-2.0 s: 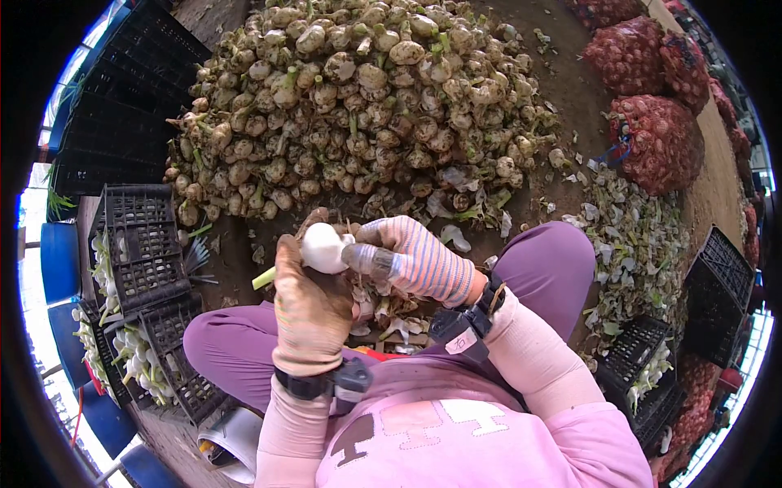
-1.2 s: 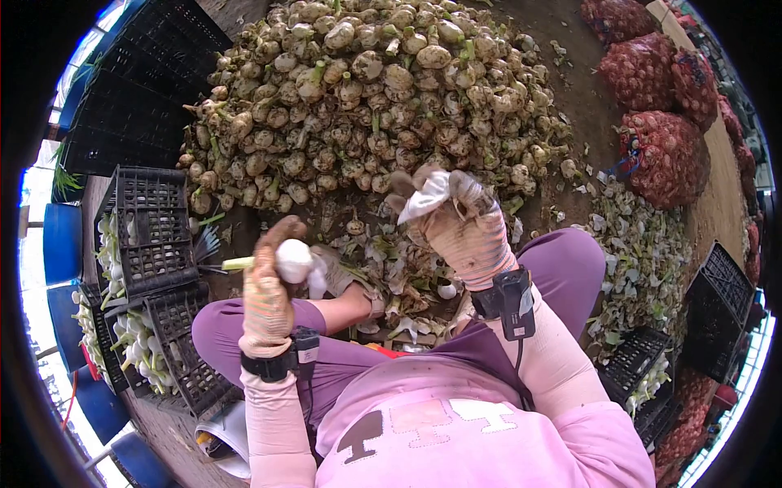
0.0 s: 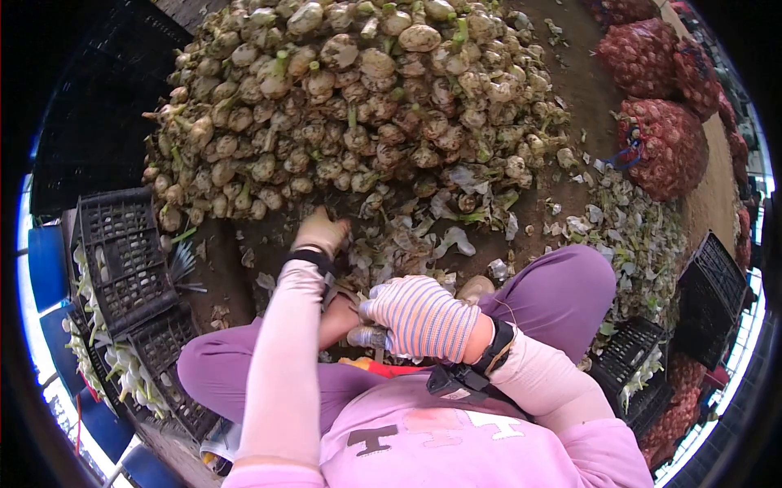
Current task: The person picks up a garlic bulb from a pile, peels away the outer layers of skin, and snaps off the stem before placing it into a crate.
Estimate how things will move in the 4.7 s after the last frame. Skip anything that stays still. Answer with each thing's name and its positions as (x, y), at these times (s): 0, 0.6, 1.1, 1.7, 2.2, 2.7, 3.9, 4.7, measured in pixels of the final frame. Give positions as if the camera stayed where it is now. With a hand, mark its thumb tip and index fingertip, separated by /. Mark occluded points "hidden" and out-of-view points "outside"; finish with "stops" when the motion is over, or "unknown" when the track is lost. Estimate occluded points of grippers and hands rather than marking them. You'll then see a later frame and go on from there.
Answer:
garlic bulb with thin pale stem: hidden (377, 267) (377, 339) (392, 351) (387, 340) (384, 351) (400, 359) (356, 364)
left hand: (341, 223)/(318, 209) (383, 280)/(384, 231) (393, 348)/(377, 284) (385, 349)/(384, 280) (368, 348)/(358, 269) (344, 352)/(372, 267) (415, 370)/(411, 328) (323, 335)/(346, 301)
right hand: (364, 339)/(379, 319) (390, 244)/(383, 262) (413, 332)/(402, 343) (425, 327)/(403, 310) (424, 341)/(393, 323) (435, 369)/(403, 352) (418, 363)/(421, 336) (406, 375)/(404, 353)

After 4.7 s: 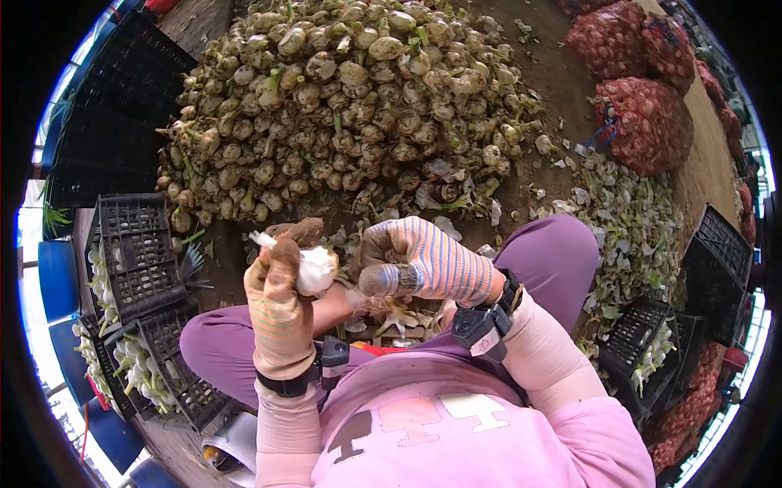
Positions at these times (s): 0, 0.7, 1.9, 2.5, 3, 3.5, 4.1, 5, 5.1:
garlic bulb with thin pale stem: (313, 270) (324, 275) (325, 241) (322, 241) (321, 243) (114, 252) hidden hidden hidden
left hand: (289, 246)/(313, 232) (307, 250)/(329, 241) (300, 249)/(318, 216) (292, 246)/(310, 218) (300, 248)/(303, 219) (110, 275)/(116, 248) (277, 176)/(251, 171) (302, 169)/(287, 153) (314, 178)/(307, 151)
right hand: (357, 286)/(366, 284) (362, 280)/(368, 294) (355, 262)/(348, 230) (339, 257)/(348, 224) (364, 205)/(341, 204) (356, 240)/(343, 227) (350, 247)/(341, 232) (362, 203)/(352, 193) (364, 186)/(363, 191)

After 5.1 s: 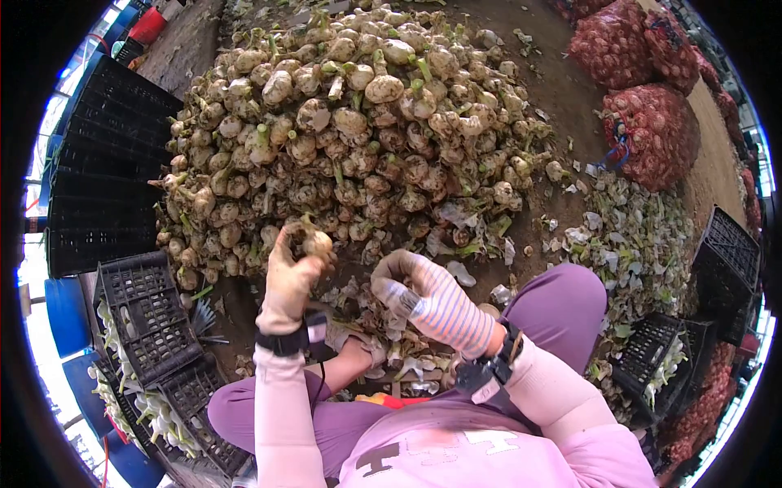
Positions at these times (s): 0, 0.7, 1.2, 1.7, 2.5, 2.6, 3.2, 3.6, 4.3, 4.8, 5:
small garlic bulb: (316, 245) (375, 361) (378, 390) (364, 367) (323, 337) (337, 343) (355, 361) (357, 365) (261, 337) hidden hidden
left hand: (321, 260)/(310, 227) (376, 366)/(382, 333) (396, 400)/(363, 353) (373, 359)/(366, 343) (299, 341)/(298, 323) (308, 347)/(297, 331) (344, 365)/(334, 366) (337, 365)/(335, 369) (234, 338)/(237, 330) (266, 240)/(260, 217) (362, 206)/(328, 184)
right hand: (379, 287)/(376, 285) (392, 353)/(374, 352) (399, 370)/(381, 357) (401, 350)/(388, 341) (368, 359)/(359, 308) (370, 356)/(363, 311) (364, 369)/(365, 371) (369, 366)/(366, 373) (398, 325)/(391, 328) (367, 347)/(360, 328) (374, 335)/(365, 316)

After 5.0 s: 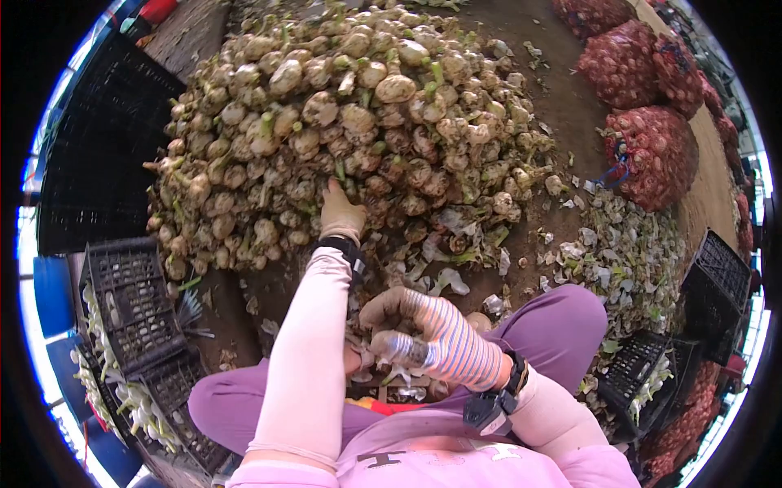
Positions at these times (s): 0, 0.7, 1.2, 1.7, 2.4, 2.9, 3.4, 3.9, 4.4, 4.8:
garlic bulb with green stem: hidden (389, 316) (366, 352) (363, 339) (316, 341) (357, 366) (366, 405) (329, 376) (330, 340) (332, 344)
left hand: (361, 206)/(328, 181) (416, 334)/(389, 281) (399, 372)/(353, 317) (340, 312)/(336, 294) (260, 342)/(287, 311) (337, 373)/(330, 356) (372, 399)/(373, 383) (276, 363)/(312, 324) (299, 339)/(314, 323) (293, 339)/(296, 322)
right hand: (377, 341)/(366, 320) (410, 298)/(392, 300) (403, 358)/(385, 335) (407, 330)/(388, 318) (406, 400)/(370, 370) (373, 407)/(376, 370) (383, 413)/(411, 407) (409, 428)/(396, 407) (364, 377)/(352, 356) (352, 363)/(357, 337)

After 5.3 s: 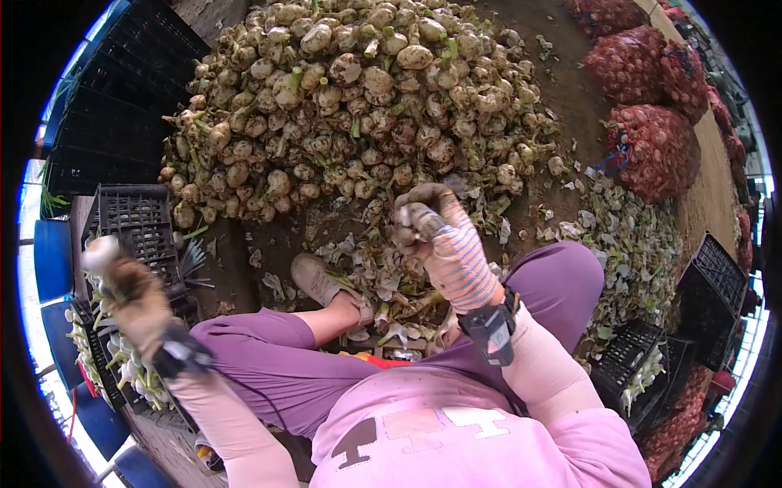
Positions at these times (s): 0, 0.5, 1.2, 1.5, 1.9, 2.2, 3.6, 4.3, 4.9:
garlic bulb with green stem: hidden hidden (388, 217) (395, 264) (382, 284) (376, 294) (362, 296) (312, 304) (149, 313)
left hand: (101, 287)/(110, 257) (330, 167)/(316, 169) (404, 244)/(395, 191) (405, 290)/(401, 220) (401, 300)/(373, 232) (327, 242)/(411, 244) (397, 322)/(349, 207) (291, 288)/(293, 253) (137, 325)/(140, 297)
right hand: (421, 206)/(413, 198) (465, 170)/(426, 212) (406, 217)/(408, 217) (420, 246)/(393, 245) (416, 273)/(390, 260) (429, 288)/(397, 271) (383, 332)/(395, 301) (375, 307)/(369, 262) (370, 338)/(376, 294)

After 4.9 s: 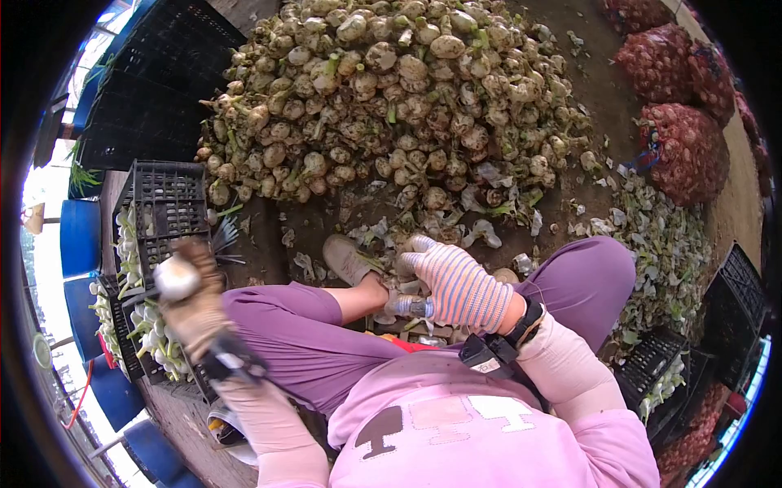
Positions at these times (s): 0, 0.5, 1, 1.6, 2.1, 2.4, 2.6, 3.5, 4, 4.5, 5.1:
large garlic bulb with long stem: (435, 198) (438, 194) (414, 172) (432, 243) (418, 238) (440, 248) (404, 233) (391, 234) (401, 225) (385, 237) (419, 254)
left hand: (163, 289)/(169, 263) (442, 199)/(438, 181) (416, 180)/(423, 160) (436, 263)/(432, 201) (442, 258)/(395, 184) (435, 265)/(446, 215) (412, 235)/(411, 199) (362, 232)/(380, 200) (413, 243)/(386, 189) (416, 274)/(381, 200) (453, 282)/(406, 184)
right hand: (395, 309)/(404, 267) (392, 304)/(411, 275) (469, 205)/(482, 165) (469, 218)/(434, 211) (474, 211)/(440, 190) (466, 216)/(438, 190) (453, 238)/(430, 219) (460, 199)/(436, 180) (436, 223)/(424, 196) (423, 226)/(425, 213) (439, 221)/(410, 224)

